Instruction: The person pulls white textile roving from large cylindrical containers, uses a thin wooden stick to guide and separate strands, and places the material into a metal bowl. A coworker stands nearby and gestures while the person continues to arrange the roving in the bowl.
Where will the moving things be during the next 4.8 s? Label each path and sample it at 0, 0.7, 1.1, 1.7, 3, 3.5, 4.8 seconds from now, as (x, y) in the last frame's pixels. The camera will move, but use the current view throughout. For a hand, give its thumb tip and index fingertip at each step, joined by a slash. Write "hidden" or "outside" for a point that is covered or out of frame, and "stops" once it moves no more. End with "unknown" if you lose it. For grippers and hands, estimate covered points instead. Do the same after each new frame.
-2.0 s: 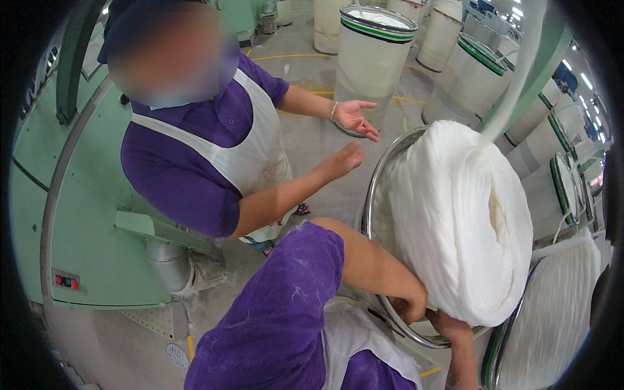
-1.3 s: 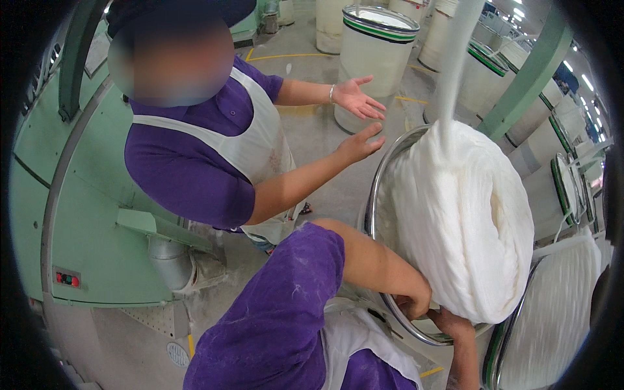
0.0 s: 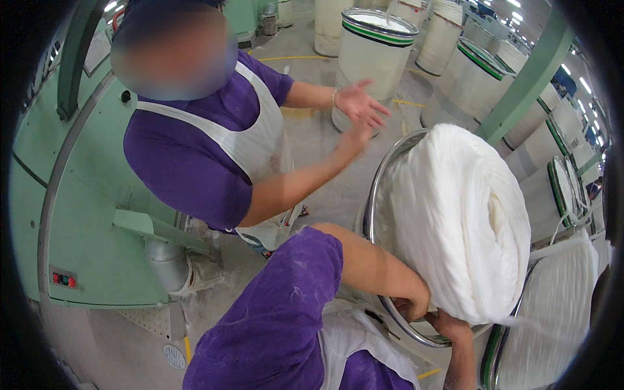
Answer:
coiled bundle of white roving: (462, 224) (462, 222) (463, 222) (461, 218) (458, 204) (451, 198) (455, 167)
left hand: (403, 324)/(398, 314) (400, 324)/(396, 313) (400, 323)/(396, 312) (401, 323)/(398, 314) (397, 311)/(400, 303) (386, 301)/(382, 289) (419, 197)/(427, 189)
right hand: (420, 318)/(436, 292) (422, 317)/(436, 292) (418, 317)/(434, 292) (423, 318)/(432, 299) (423, 298)/(431, 280) (424, 280)/(429, 267) (421, 261)/(423, 258)

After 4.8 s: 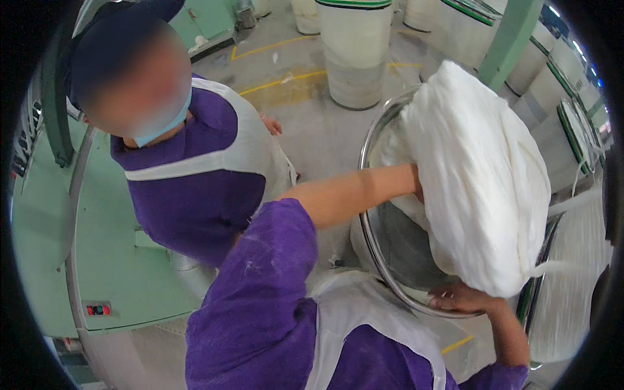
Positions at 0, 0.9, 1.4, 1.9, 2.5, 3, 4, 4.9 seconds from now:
coiled bundle of white roving: (478, 180) (455, 224) (435, 180) (427, 173) (416, 178) (408, 175) (409, 195) (405, 193)
left hand: (437, 223)/(446, 207) (431, 292)/(427, 271) (464, 237)/(459, 224) (454, 228)/(453, 220) (446, 231)/(434, 227) (435, 218)/(434, 212) (434, 215)/(441, 214) (424, 235)/(432, 233)
right hand: (436, 301)/(441, 290) (419, 308)/(421, 305) (431, 317)/(442, 310) (433, 279)/(438, 264) (451, 257)/(456, 242) (427, 246)/(428, 233) (420, 268)/(416, 259) (421, 242)/(423, 229)

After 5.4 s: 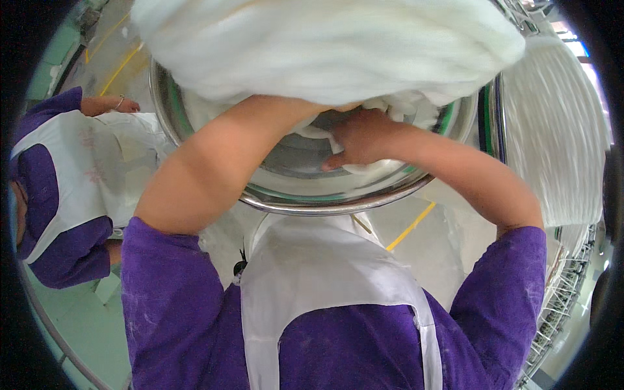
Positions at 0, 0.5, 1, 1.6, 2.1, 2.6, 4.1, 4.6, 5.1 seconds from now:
coiled bundle of white roving: (327, 49) (345, 32) (331, 0) (334, 8) (329, 10) outside (324, 3) (323, 4) (288, 7)
white roving end strand: (336, 146) (372, 150) (366, 127) (441, 162) (415, 151) (460, 195) (458, 143) (461, 162) (456, 150)
left hand: (353, 71)/(365, 62) (376, 64)/(383, 56) (390, 62)/(396, 55) (362, 57)/(365, 40) (357, 56)/(368, 44) (374, 34)/(363, 36) (380, 149)/(377, 127) (372, 155)/(373, 140) (344, 227)/(348, 193)
right hand: (337, 159)/(347, 140) (342, 141)/(343, 116) (367, 134)/(368, 128) (496, 221)/(502, 180) (355, 122)/(365, 108) (516, 268)/(511, 258) (536, 171)/(519, 161) (533, 176)/(525, 162) (518, 161)/(509, 151)

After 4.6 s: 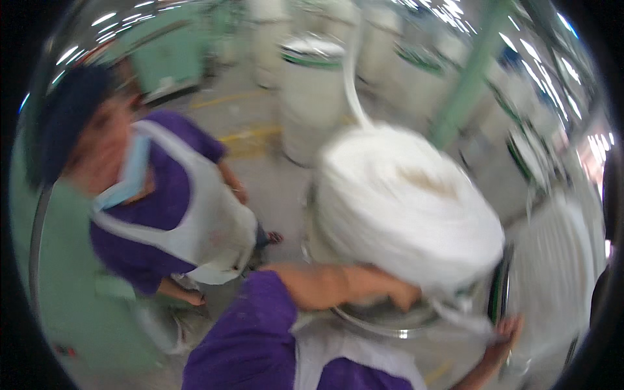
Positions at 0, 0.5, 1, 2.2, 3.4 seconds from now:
coiled bundle of white roving: (408, 207) (396, 217) stops
white roving end strand: (466, 320) (465, 312) (463, 304) (462, 299) (410, 313)
left hand: (407, 310)/(409, 301) (384, 343)/(389, 327) (388, 336)/(392, 320) (391, 335)/(397, 320) (349, 272)/(345, 261)
right hand: (519, 320)/(516, 312) (507, 312)/(502, 307) (503, 282)/(496, 286) (488, 297)/(486, 294) (487, 294)/(488, 291)

